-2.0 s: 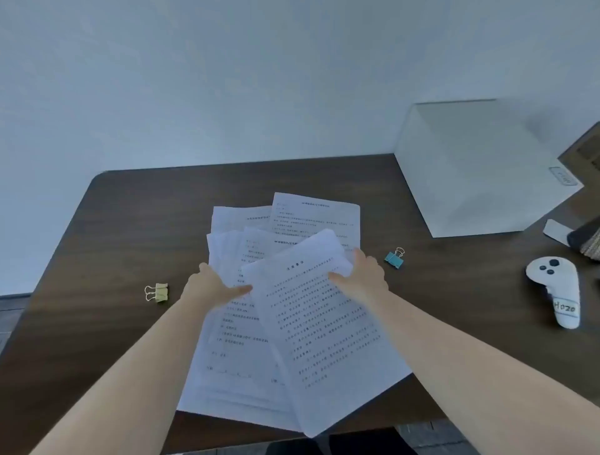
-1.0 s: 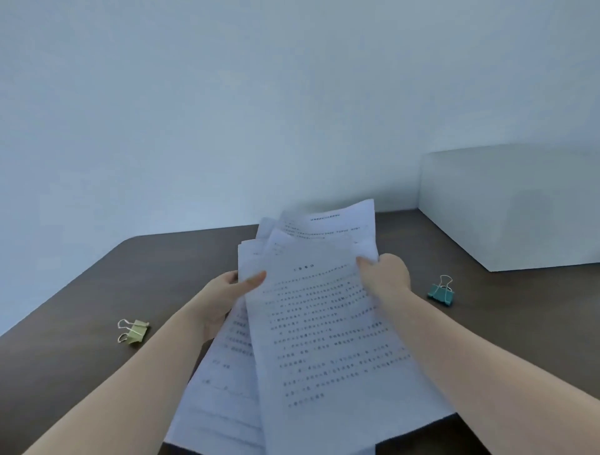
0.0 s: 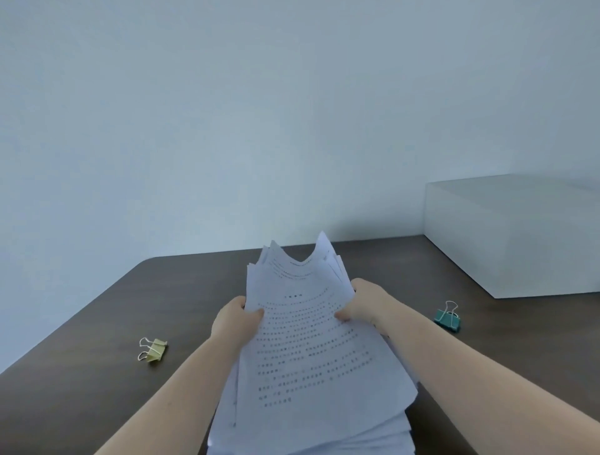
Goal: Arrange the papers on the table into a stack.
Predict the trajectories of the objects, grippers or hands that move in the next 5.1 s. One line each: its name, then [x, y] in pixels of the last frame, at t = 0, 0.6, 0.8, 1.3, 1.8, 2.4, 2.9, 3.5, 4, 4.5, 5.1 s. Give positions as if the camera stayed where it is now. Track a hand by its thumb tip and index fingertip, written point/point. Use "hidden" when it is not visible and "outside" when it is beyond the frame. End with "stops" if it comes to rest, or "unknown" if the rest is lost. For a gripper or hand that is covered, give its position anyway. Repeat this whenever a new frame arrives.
stack of printed white papers: [305, 338] [295, 237] [291, 219] [297, 219] [299, 242] [299, 239] [296, 240] [296, 245] [292, 242] [297, 280] [285, 330]
left hand: [260, 308]/[258, 314] [246, 210]/[249, 222] [240, 190]/[245, 205] [255, 193]/[251, 205] [259, 208]/[252, 216] [255, 204]/[253, 205] [204, 157]/[226, 198] [212, 156]/[213, 195] [227, 168]/[232, 204] [246, 219]/[257, 231] [231, 292]/[241, 304]
right hand: [336, 314]/[342, 301] [331, 219]/[332, 210] [330, 202]/[331, 192] [325, 202]/[326, 201] [330, 194]/[335, 195] [332, 183]/[337, 177] [324, 197]/[329, 183] [322, 202]/[322, 190] [330, 164]/[315, 175] [327, 212]/[320, 215] [315, 290]/[314, 291]

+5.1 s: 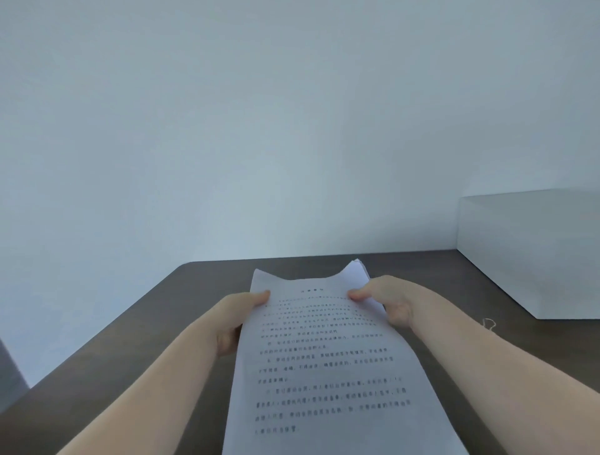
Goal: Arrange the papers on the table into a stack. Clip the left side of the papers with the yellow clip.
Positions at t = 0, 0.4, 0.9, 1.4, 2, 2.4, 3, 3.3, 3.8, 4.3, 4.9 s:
stack of printed white papers: [319, 338] [320, 340] [320, 344] [300, 316] [314, 353] [313, 355] [308, 357] [310, 355] [320, 352] [331, 348] [328, 349]
yellow binder clip: [194, 345] [194, 345] [194, 345] [194, 345] [194, 345] [194, 345] [194, 345] [197, 351] [232, 312] [272, 260] [297, 258]
left hand: [269, 299]/[277, 310] [272, 307]/[277, 319] [273, 316]/[272, 328] [251, 293]/[255, 300] [273, 304]/[282, 305] [275, 300]/[284, 306] [204, 338]/[183, 354] [208, 332]/[182, 345] [212, 289]/[217, 310] [267, 248]/[258, 258] [299, 249]/[298, 248]
right hand: [348, 300]/[346, 302] [345, 295]/[345, 304] [352, 296]/[348, 304] [338, 276]/[328, 287] [311, 266]/[310, 254] [297, 270]/[308, 282] [290, 267]/[299, 281] [291, 265]/[300, 280] [300, 264]/[312, 278] [299, 263]/[300, 279] [299, 267]/[301, 279]

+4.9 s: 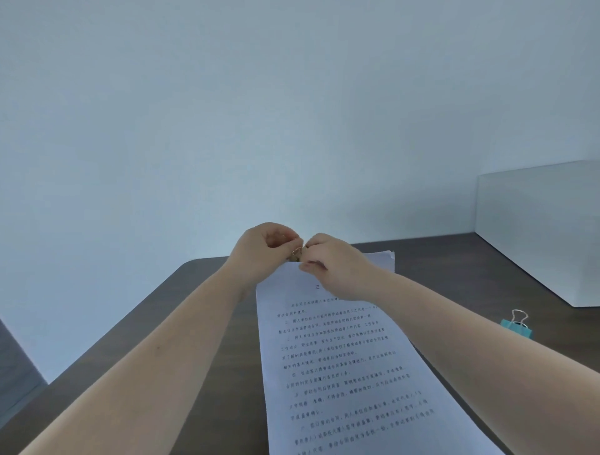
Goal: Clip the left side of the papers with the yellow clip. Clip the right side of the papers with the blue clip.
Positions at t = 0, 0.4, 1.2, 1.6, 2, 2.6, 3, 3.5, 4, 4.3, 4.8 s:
stack of printed white papers: [339, 349] [341, 343] [360, 338] [361, 337] [365, 337] [366, 331] [373, 333] [370, 333] [340, 336] [350, 338] [367, 345]
yellow binder clip: [295, 254] [302, 246] [289, 251] [283, 264] [288, 259] [296, 250] [302, 255] [297, 251] [280, 252] [297, 260] [317, 270]
left hand: [302, 242]/[301, 240] [303, 235]/[301, 238] [292, 238]/[294, 242] [289, 251]/[289, 254] [301, 270]/[296, 254] [306, 258]/[313, 255] [313, 250]/[314, 266] [317, 262]/[312, 267] [298, 247]/[301, 255] [338, 258]/[329, 254] [392, 254]/[386, 263]
right hand: [303, 261]/[306, 273] [305, 257]/[311, 268] [315, 250]/[329, 266] [313, 249]/[327, 265] [320, 248]/[336, 264] [326, 243]/[345, 255] [329, 245]/[349, 255] [328, 245]/[349, 258] [396, 246]/[389, 257] [404, 250]/[398, 263] [465, 275]/[479, 267]

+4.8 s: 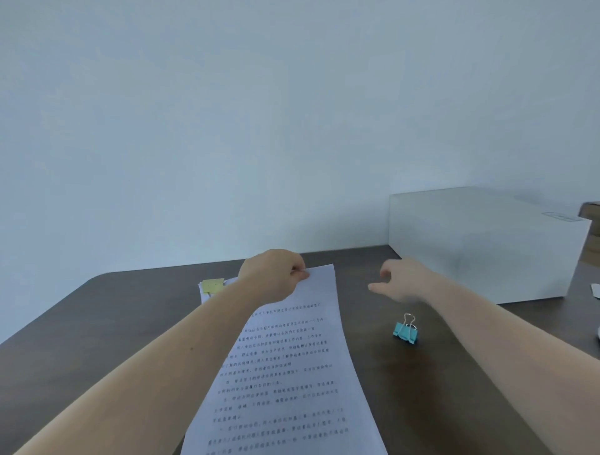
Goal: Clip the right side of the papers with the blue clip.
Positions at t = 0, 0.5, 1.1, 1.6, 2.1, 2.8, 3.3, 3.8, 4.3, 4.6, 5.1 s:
stack of printed white papers: [279, 356] [288, 354] [278, 357] [266, 358] [256, 359] [252, 361] [246, 362] [244, 360] [247, 356] stops
yellow binder clip: [213, 286] [226, 294] [200, 294] [193, 293] [191, 292] [186, 291] [179, 292] [180, 290] [181, 286] [182, 283] [185, 282]
blue binder clip: [406, 332] [394, 320] [310, 268] [303, 271] [306, 260] [296, 271] [291, 282] [286, 275] [291, 272] stops
left hand: [305, 267]/[302, 275] [310, 269]/[298, 283] [305, 273]/[300, 272] [301, 271]/[292, 281] [295, 275]/[287, 287] [290, 277]/[279, 289] [284, 274]/[269, 288] [277, 270]/[273, 283] [280, 264]/[278, 279] stops
right hand: [369, 285]/[383, 277] [390, 310]/[395, 314] [307, 262]/[315, 264] [291, 269]/[298, 259] [297, 248]/[311, 256] [287, 259]/[302, 265] [280, 270]/[288, 277] [285, 287]/[287, 273] [282, 250]/[288, 280] [297, 241]/[298, 271] [290, 300]/[286, 283]

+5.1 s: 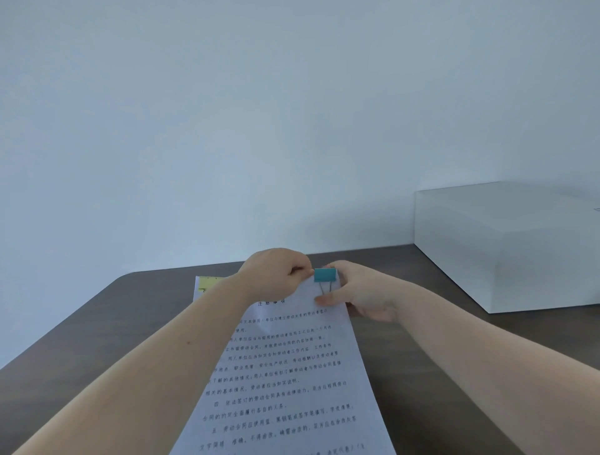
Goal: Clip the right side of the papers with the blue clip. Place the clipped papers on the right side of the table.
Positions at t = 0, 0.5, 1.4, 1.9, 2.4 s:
stack of printed white papers: [276, 361] [313, 325] [370, 288] [392, 278] [391, 284]
yellow binder clip: [209, 283] [258, 250] [325, 240] [353, 240] [352, 244]
blue binder clip: [324, 276] [359, 242] [392, 218] [413, 239] [412, 241]
left hand: [308, 264]/[302, 279] [286, 255]/[253, 228] [322, 300]/[323, 302] [353, 275]/[357, 277] [355, 285]/[344, 290]
right hand: [315, 303]/[311, 285] [354, 261]/[346, 258] [415, 271]/[412, 271] [428, 271]/[423, 263] [422, 278]/[424, 286]

